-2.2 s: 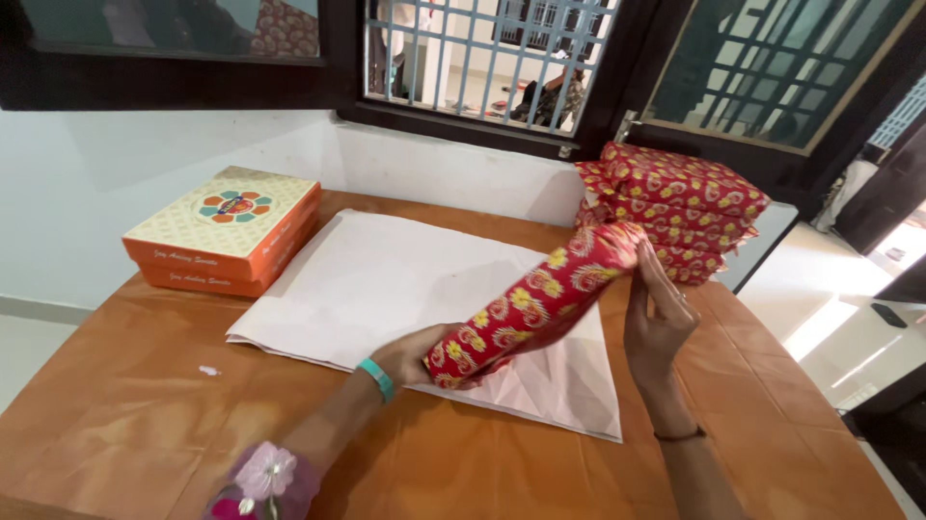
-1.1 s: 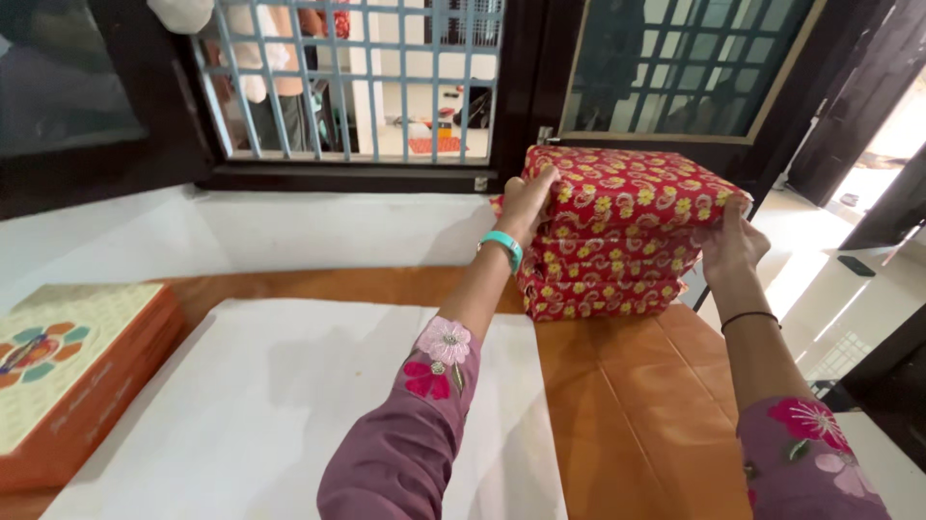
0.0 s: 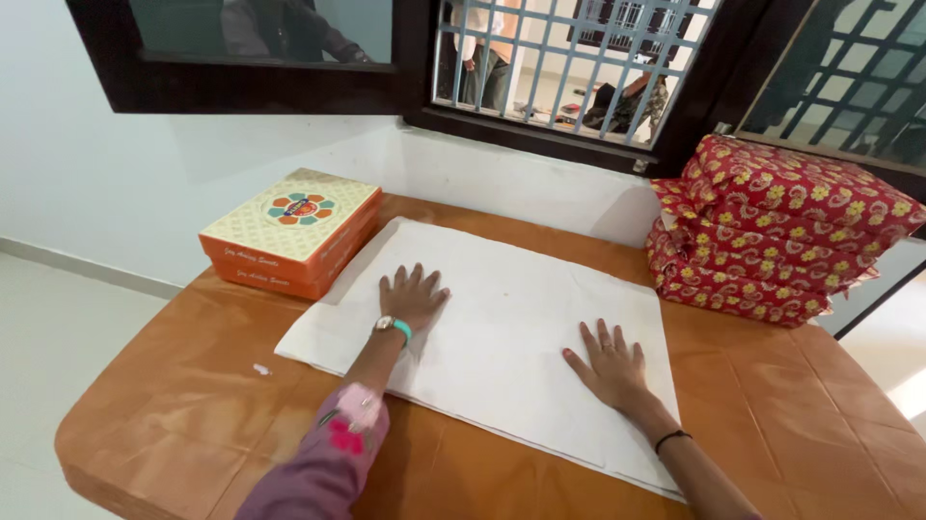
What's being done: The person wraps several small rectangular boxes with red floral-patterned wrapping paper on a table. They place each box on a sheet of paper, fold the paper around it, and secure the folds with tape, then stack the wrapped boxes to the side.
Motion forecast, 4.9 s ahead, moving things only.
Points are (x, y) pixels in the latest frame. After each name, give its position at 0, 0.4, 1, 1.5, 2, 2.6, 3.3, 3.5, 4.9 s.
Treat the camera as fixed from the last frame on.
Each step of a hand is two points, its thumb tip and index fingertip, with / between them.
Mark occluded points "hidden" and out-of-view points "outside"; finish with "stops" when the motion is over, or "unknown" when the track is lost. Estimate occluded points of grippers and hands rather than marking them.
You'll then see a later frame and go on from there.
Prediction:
cream and orange sweets box: (292, 221) (292, 221) (292, 221) (298, 229) (447, 261) (499, 325) stops
left hand: (445, 295)/(434, 274) (420, 299)/(407, 272) (313, 272)/(320, 260) (303, 280)/(308, 259) (489, 317)/(494, 308) (445, 300)/(444, 285) (454, 330)/(450, 319) stops
right hand: (566, 357)/(584, 325) (571, 367)/(580, 332) (569, 371)/(581, 337) (573, 370)/(584, 337) (572, 371)/(583, 339) (577, 368)/(587, 338) (562, 368)/(568, 335) stops

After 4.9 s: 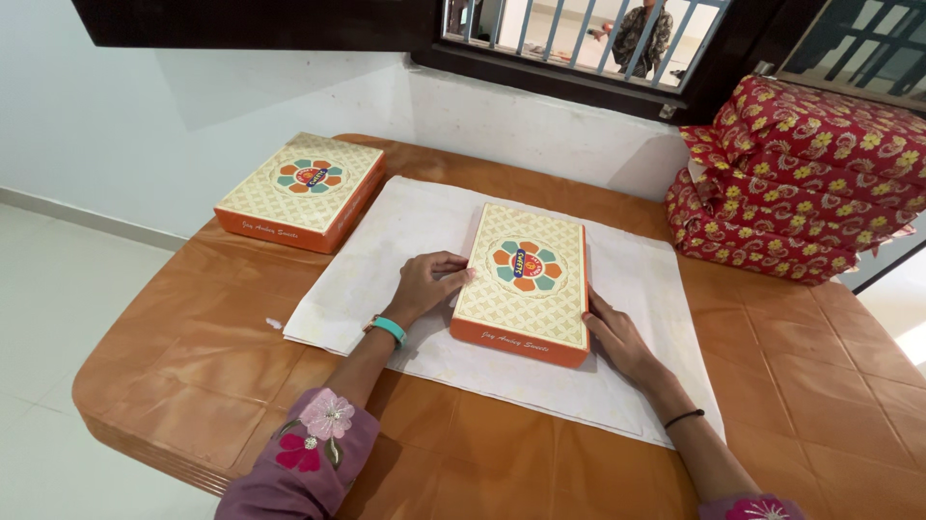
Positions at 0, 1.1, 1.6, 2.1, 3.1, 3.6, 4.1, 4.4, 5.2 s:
left hand: (472, 275)/(466, 265) (470, 274)/(465, 264) (470, 274)/(462, 266) (472, 273)/(465, 266) (461, 265)/(458, 260) (352, 252)/(352, 252) (350, 257)/(352, 256) (350, 259)/(346, 255) (351, 238)/(351, 236)
right hand: (588, 317)/(588, 286) (587, 309)/(591, 283) (585, 317)/(588, 284) (586, 316)/(588, 286) (601, 313)/(610, 291) (662, 324)/(691, 334) (665, 318)/(695, 319) (669, 312)/(691, 317) (689, 306)/(703, 320)

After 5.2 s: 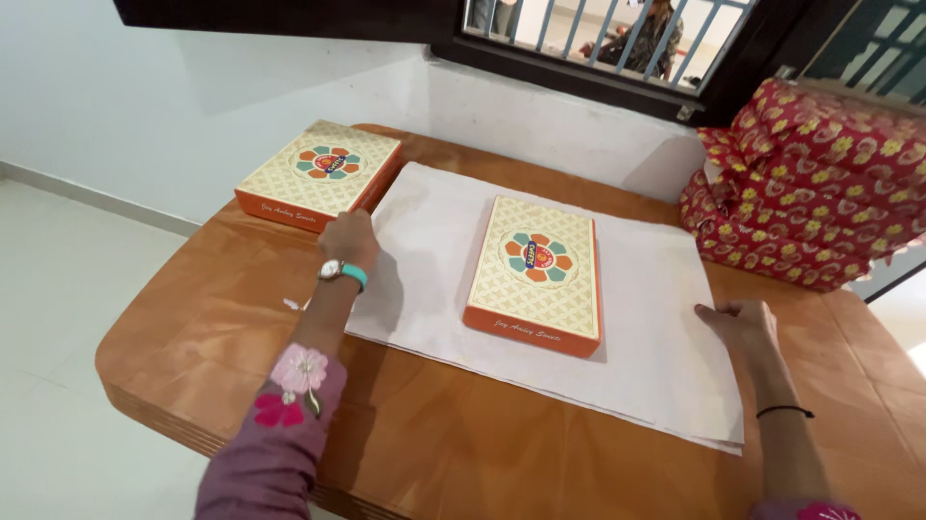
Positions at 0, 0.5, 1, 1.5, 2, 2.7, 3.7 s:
red floral wrapping sheet with white back: (524, 289) (531, 288) (534, 283) (538, 272) (528, 270) stops
left hand: (362, 230)/(363, 227) (483, 156)/(481, 143) (544, 197)/(542, 173) (589, 256)/(591, 246) (575, 278)/(573, 271) (584, 279)/(584, 277) (532, 221)/(513, 230)
right hand: (698, 311)/(711, 325) (609, 198)/(613, 207) (515, 250)/(513, 237) (563, 280)/(567, 238) (573, 244)/(580, 224) (590, 240)/(581, 230) (556, 262)/(580, 240)

